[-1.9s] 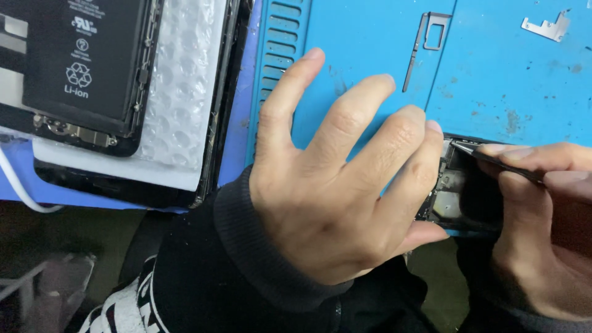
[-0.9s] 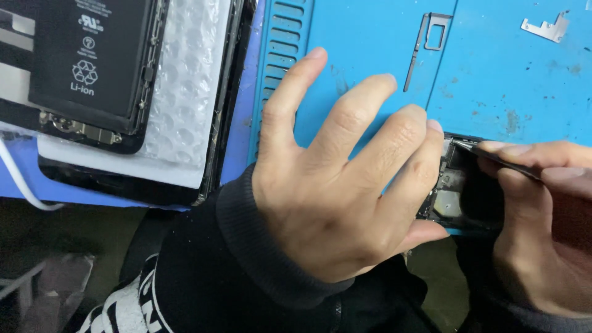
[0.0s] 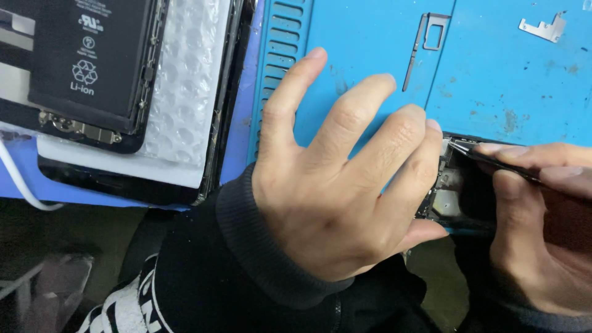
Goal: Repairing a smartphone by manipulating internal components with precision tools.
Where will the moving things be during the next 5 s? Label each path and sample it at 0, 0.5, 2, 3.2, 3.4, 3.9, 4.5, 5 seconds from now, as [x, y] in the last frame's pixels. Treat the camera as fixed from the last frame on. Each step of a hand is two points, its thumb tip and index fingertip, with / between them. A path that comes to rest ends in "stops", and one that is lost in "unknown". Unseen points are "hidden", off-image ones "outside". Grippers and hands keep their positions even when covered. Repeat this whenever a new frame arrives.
black curved precision tweezers: [505, 165] [506, 166] [506, 168] [495, 183] [495, 183] [497, 183] [520, 181] [582, 175]
left hand: [424, 229]/[415, 133] [421, 229]/[417, 134] [418, 228]/[420, 134] [417, 226]/[418, 139] [418, 228]/[420, 140] [420, 227]/[420, 138] [430, 239]/[436, 133] [445, 239]/[452, 133]
right hand: [511, 186]/[544, 188] [510, 187]/[542, 193] [506, 185]/[539, 192] [504, 203]/[517, 215] [504, 198]/[517, 217] [511, 197]/[529, 214] [515, 197]/[544, 208] [572, 197]/[585, 199]

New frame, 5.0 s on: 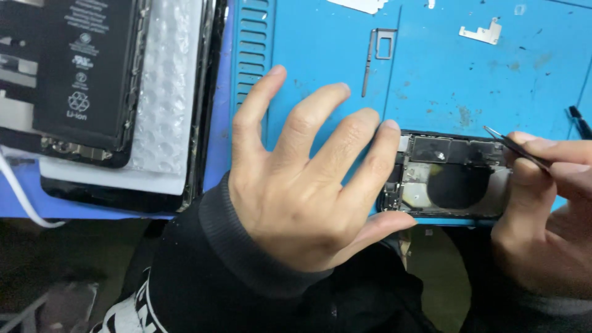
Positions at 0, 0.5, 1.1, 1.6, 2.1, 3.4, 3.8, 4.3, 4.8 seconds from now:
black curved precision tweezers: [532, 157] outside outside outside outside outside outside outside outside
left hand: [402, 224]/[385, 130] [415, 218]/[390, 134] [417, 218]/[393, 135] [415, 219]/[396, 136] [410, 223]/[392, 135] stops
right hand: [527, 178]/[538, 178] outside outside outside [571, 116]/[583, 103] [571, 114]/[579, 99] [578, 102]/[576, 93] [571, 71]/[587, 63] [573, 99]/[589, 81]

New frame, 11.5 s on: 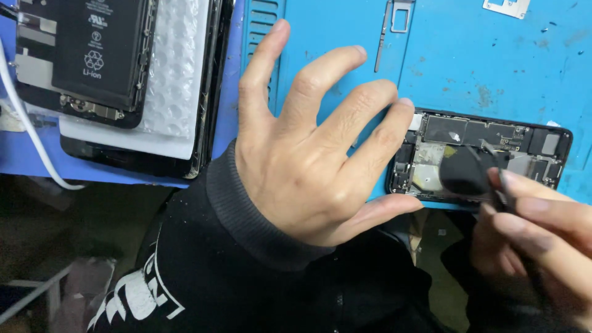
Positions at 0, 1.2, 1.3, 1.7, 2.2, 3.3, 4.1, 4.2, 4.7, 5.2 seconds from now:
black curved precision tweezers: [510, 205] [455, 195] stops
left hand: [405, 208]/[388, 111] [395, 207]/[384, 112] [394, 207]/[384, 112] [393, 210]/[385, 114] [395, 210]/[384, 113] [395, 213]/[387, 114] [393, 212]/[384, 115] stops
right hand: [503, 224]/[495, 191] [444, 224]/[458, 199] [444, 226]/[456, 198] [447, 214]/[456, 200] [444, 222]/[457, 199] [459, 230]/[456, 201] [459, 227]/[456, 200] [455, 231]/[448, 203] [458, 237]/[450, 206] [454, 229]/[450, 199]

